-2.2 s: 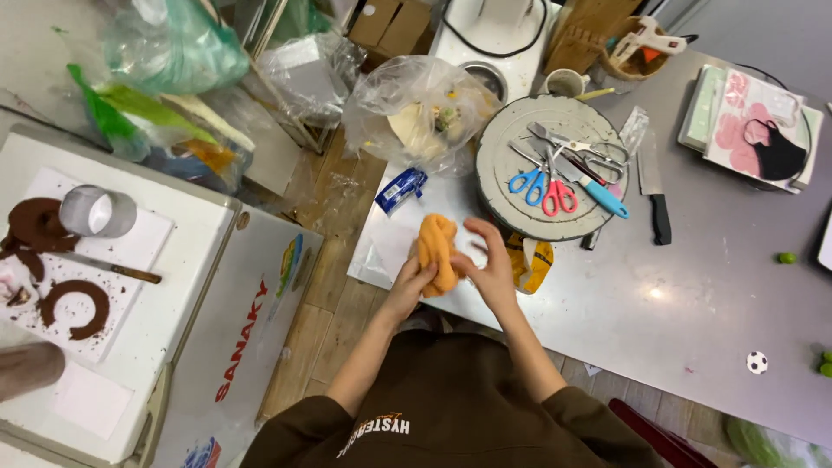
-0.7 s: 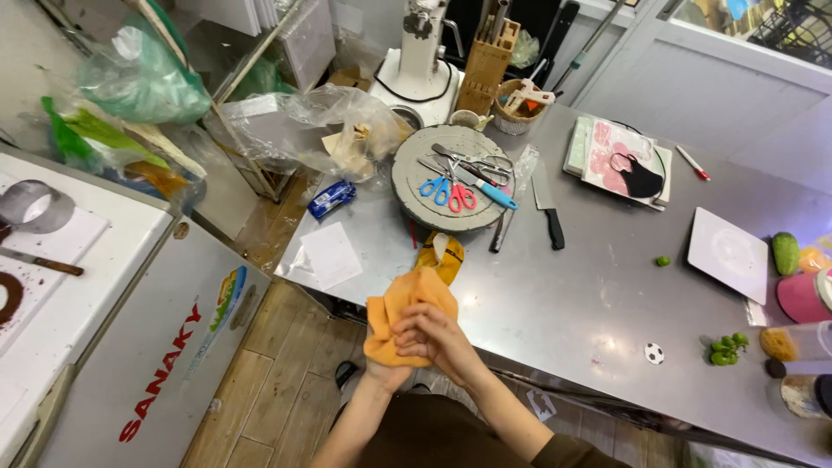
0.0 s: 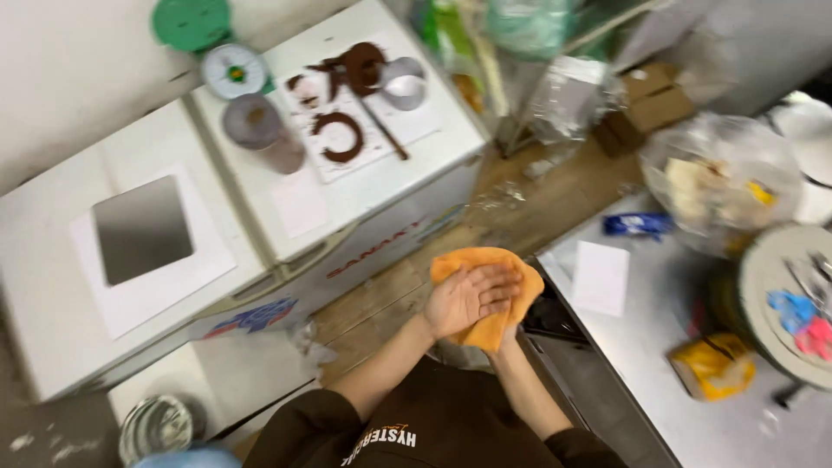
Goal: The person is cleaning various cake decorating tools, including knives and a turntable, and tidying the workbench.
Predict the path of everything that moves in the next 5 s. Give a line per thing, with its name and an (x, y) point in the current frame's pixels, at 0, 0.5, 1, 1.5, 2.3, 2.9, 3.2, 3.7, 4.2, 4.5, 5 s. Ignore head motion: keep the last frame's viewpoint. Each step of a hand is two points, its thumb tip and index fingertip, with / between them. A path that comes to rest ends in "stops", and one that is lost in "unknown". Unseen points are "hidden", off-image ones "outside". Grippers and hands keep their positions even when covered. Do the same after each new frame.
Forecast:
orange cloth: (486, 289) (339, 225) (233, 228) (106, 129) (170, 76) outside (680, 177) (615, 215) (470, 37) (456, 64) (477, 104)
grey square cake board: (143, 230) (143, 230) (143, 230) (109, 188) (45, 228) stops
large white square board: (153, 254) (153, 254) (153, 254) (116, 213) (57, 246) stops
small white paper sheet: (299, 203) (299, 203) (299, 203) (299, 203) (319, 227) (415, 252) (543, 282) (572, 296) stops
left hand: (460, 260)/(503, 263) (360, 247)/(389, 229) (297, 241)/(304, 242) (241, 231)/(229, 211) (303, 214)/(283, 198) (405, 210)/(406, 199) (542, 247)/(556, 214) (555, 264)/(566, 257) (472, 164)/(490, 123) (453, 140)/(459, 133) (454, 164)/(457, 155)
right hand: (522, 289)/(504, 269) (393, 227)/(383, 207) (322, 225)/(308, 237) (225, 196)/(217, 201) (300, 192)/(307, 198) (491, 154)/(493, 167) (587, 243)/(574, 237) (608, 266)/(581, 240) (513, 159)/(501, 147) (501, 129)/(480, 111) (505, 160)/(493, 150)

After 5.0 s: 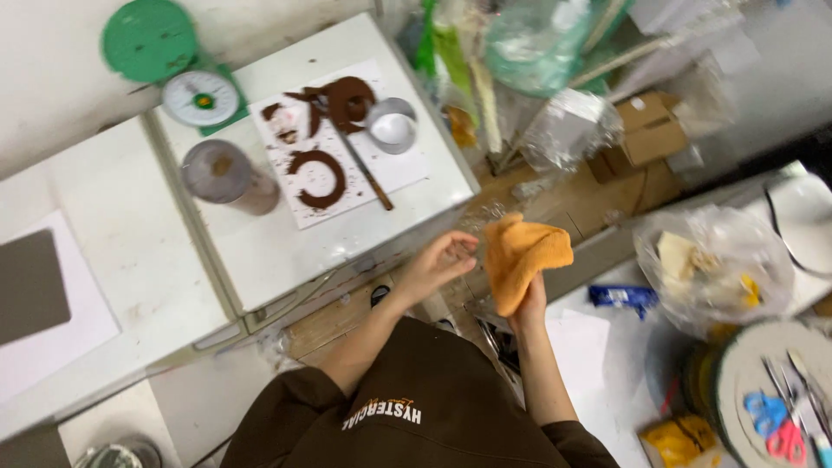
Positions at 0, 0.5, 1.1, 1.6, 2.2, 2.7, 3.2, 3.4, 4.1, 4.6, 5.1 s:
orange cloth: (523, 257) (259, 291) (242, 292) (207, 267) stops
tall lidded container of cocoa powder: (227, 178) (227, 178) (62, 208) (47, 166) (47, 166) (47, 166) (47, 166) (47, 166) (47, 166) (47, 166) hidden
metal cake ring: (391, 125) (391, 125) (391, 125) (391, 125) (410, 168) (392, 156) (396, 99) stops
round chocolate cake scraps: (346, 104) (346, 104) (346, 104) (346, 104) (345, 122) (311, 156) (325, 152) stops
crumb-stained parchment paper: (286, 122) (286, 122) (286, 122) (286, 122) (286, 122) (286, 122) (286, 122) (295, 132) (266, 194) (510, 200) (742, 238)
left hand: (477, 265)/(478, 244) (246, 305)/(226, 283) (214, 326)/(193, 309) (355, 245)/(342, 227) (363, 151)/(352, 89) (332, 174)/(299, 159) (304, 165)/(291, 159) (315, 151)/(293, 142) (280, 207)/(273, 197) (468, 251)/(484, 231) (617, 266)/(618, 258)
right hand: (534, 261)/(518, 239) (277, 270)/(270, 192) (110, 248)/(67, 200) (436, 166)/(458, 145) (450, 183)/(448, 173) (434, 173)/(432, 169) (411, 168)/(419, 154) (435, 192)/(438, 179) (324, 191)/(306, 191) (504, 219)/(508, 206) (690, 258)/(703, 241)

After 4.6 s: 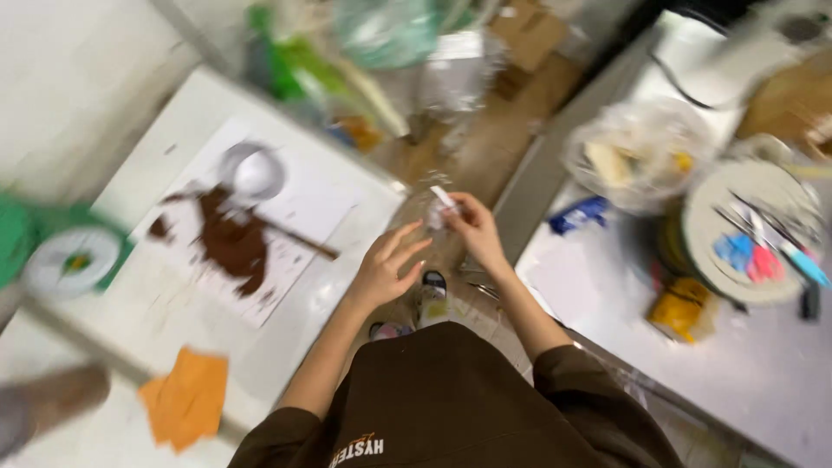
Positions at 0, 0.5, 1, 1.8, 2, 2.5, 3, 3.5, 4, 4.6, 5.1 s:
small white paper sheet: (562, 279) (562, 279) (562, 279) (562, 279) (562, 279) (562, 279) (562, 279) (562, 279) (562, 279) (541, 299) (539, 283)
small white paper sheet: (553, 286) (553, 286) (553, 286) (553, 286) (553, 286) (553, 286) (553, 286) (553, 286) (553, 286) (553, 286) (526, 281)
crumb-stained parchment paper: (441, 205) (666, 149) (713, 135) (713, 135) (713, 135) hidden hidden hidden hidden hidden hidden
blue cookie packet: (578, 214) (578, 214) (595, 254) outside outside outside (750, 255) (735, 261) (635, 210) (647, 214) (647, 214)
clear plastic bag of food scraps: (640, 156) (640, 156) (640, 156) (648, 154) (648, 153) (715, 140) (693, 145) stops
left hand: (423, 264)/(429, 241) (566, 212)/(564, 203) (571, 280)/(565, 251) (613, 124)/(627, 103) (653, 105)/(660, 91) (679, 113)/(708, 60) (549, 181)/(556, 163) (604, 169)/(590, 101) (574, 176)/(546, 122) (422, 283)/(401, 261) (456, 285)/(459, 266)
right hand: (445, 213)/(445, 198) (628, 177)/(633, 157) (588, 278)/(586, 273) (640, 205)/(677, 188) (626, 164)/(682, 148) outside (693, 275)/(748, 259) (691, 281)/(735, 267) (630, 234)/(643, 207) (538, 311)/(563, 294) (539, 286)/(539, 284)

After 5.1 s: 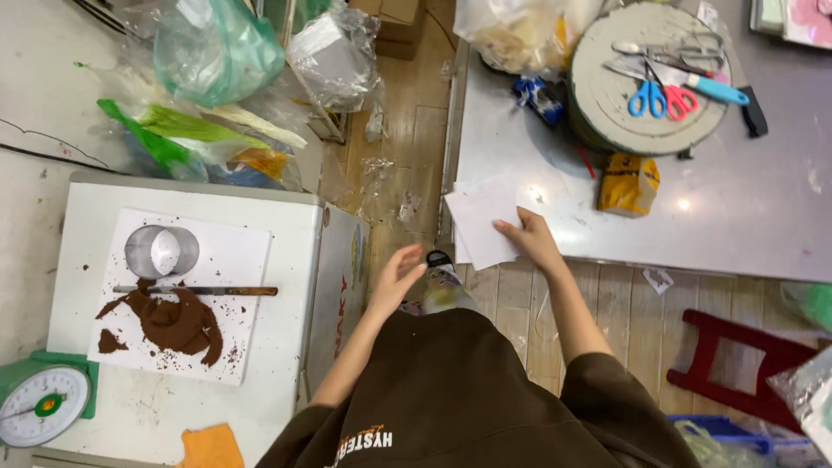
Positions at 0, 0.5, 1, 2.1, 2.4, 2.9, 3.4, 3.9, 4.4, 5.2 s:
small white paper sheet: (485, 224) (497, 252) (713, 250) outside stops
small white paper sheet: (473, 229) (495, 255) (707, 253) hidden hidden hidden hidden hidden hidden hidden
yellow packet: (628, 185) (628, 185) (628, 185) (628, 185) (628, 185) (653, 209) (606, 225) (509, 165) (536, 105) (536, 105)
thin red stick: (586, 162) (586, 162) (586, 162) (586, 162) (586, 162) (586, 162) (586, 162) (586, 162) (574, 171) (699, 50)
long steel knife in plastic sleeve: hidden hidden (709, 116) (709, 116) (709, 116) (709, 116) (709, 116) (709, 116) (709, 116) (705, 97)
left hand: (421, 264)/(417, 245) (481, 246)/(474, 238) (514, 251)/(505, 236) (520, 247)/(515, 237) (508, 241)/(503, 231) (622, 240)/(591, 193) (554, 231)/(557, 206) (491, 176)/(462, 148) (526, 211)/(508, 186) (621, 193)/(605, 172)
right hand: (495, 224)/(497, 221) (503, 265)/(512, 237) (707, 269)/(717, 255) outside outside (703, 190)/(708, 177) (593, 231)/(583, 221) (548, 235)/(550, 208) (551, 195)/(565, 182) (673, 149)/(699, 112)

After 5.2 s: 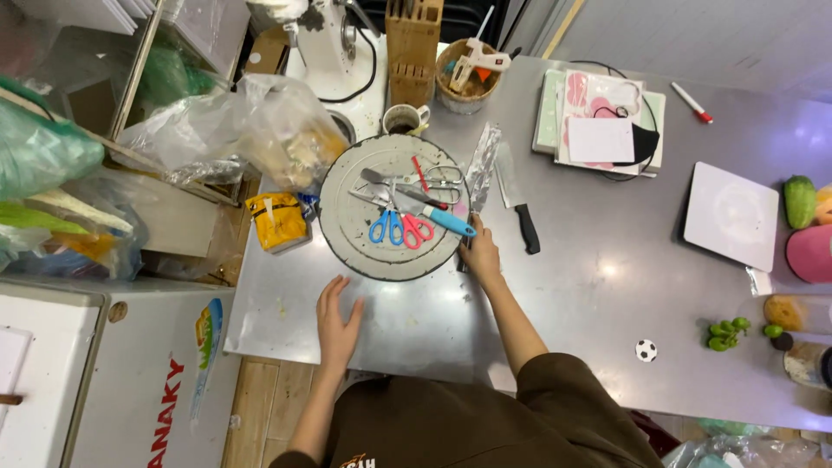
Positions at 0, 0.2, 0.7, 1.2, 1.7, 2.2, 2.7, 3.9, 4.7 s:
orange cloth: hidden hidden hidden outside outside outside outside (2, 456) (149, 244)
black-handled kitchen knife: (519, 203) (519, 203) (507, 193) (600, 223) (227, 369) outside outside (36, 420) (187, 302)
long steel knife in plastic sleeve: (477, 202) (505, 197) (481, 229) stops
left hand: (360, 301)/(346, 281) (363, 306)/(351, 287) (369, 310)/(360, 292) (349, 340)/(337, 325) outside outside outside (101, 435)/(91, 409) (163, 216)/(157, 210)
right hand: (459, 246)/(476, 213) (490, 242)/(506, 213) (497, 223)/(513, 205) (569, 249)/(565, 251) (251, 386)/(255, 389) outside outside outside/(110, 456) (207, 349)/(220, 344)

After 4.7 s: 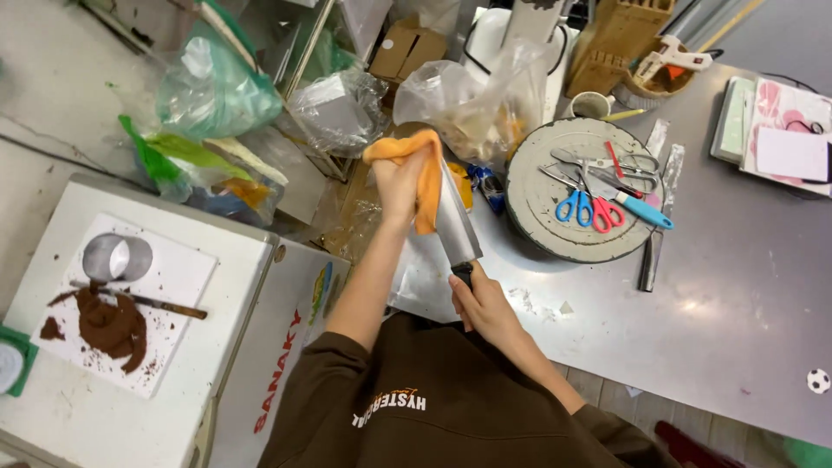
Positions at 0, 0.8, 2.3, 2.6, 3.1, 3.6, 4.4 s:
orange cloth: (416, 169) (416, 172) (473, 222) (365, 140) (367, 170) (342, 213) (359, 238)
black-handled kitchen knife: (454, 227) (446, 233) (428, 169) (452, 253) (673, 51) hidden hidden
left hand: (423, 148)/(416, 142) (425, 147)/(424, 139) (443, 228)/(444, 206) (340, 122)/(331, 105) (373, 247)/(372, 210) (340, 324)/(342, 285) (317, 307)/(330, 274)
right hand: (452, 277)/(454, 277) (438, 276)/(443, 276) (433, 259)/(435, 242) (462, 308)/(465, 279) (664, 71)/(656, 74) outside (643, 264)/(662, 257)

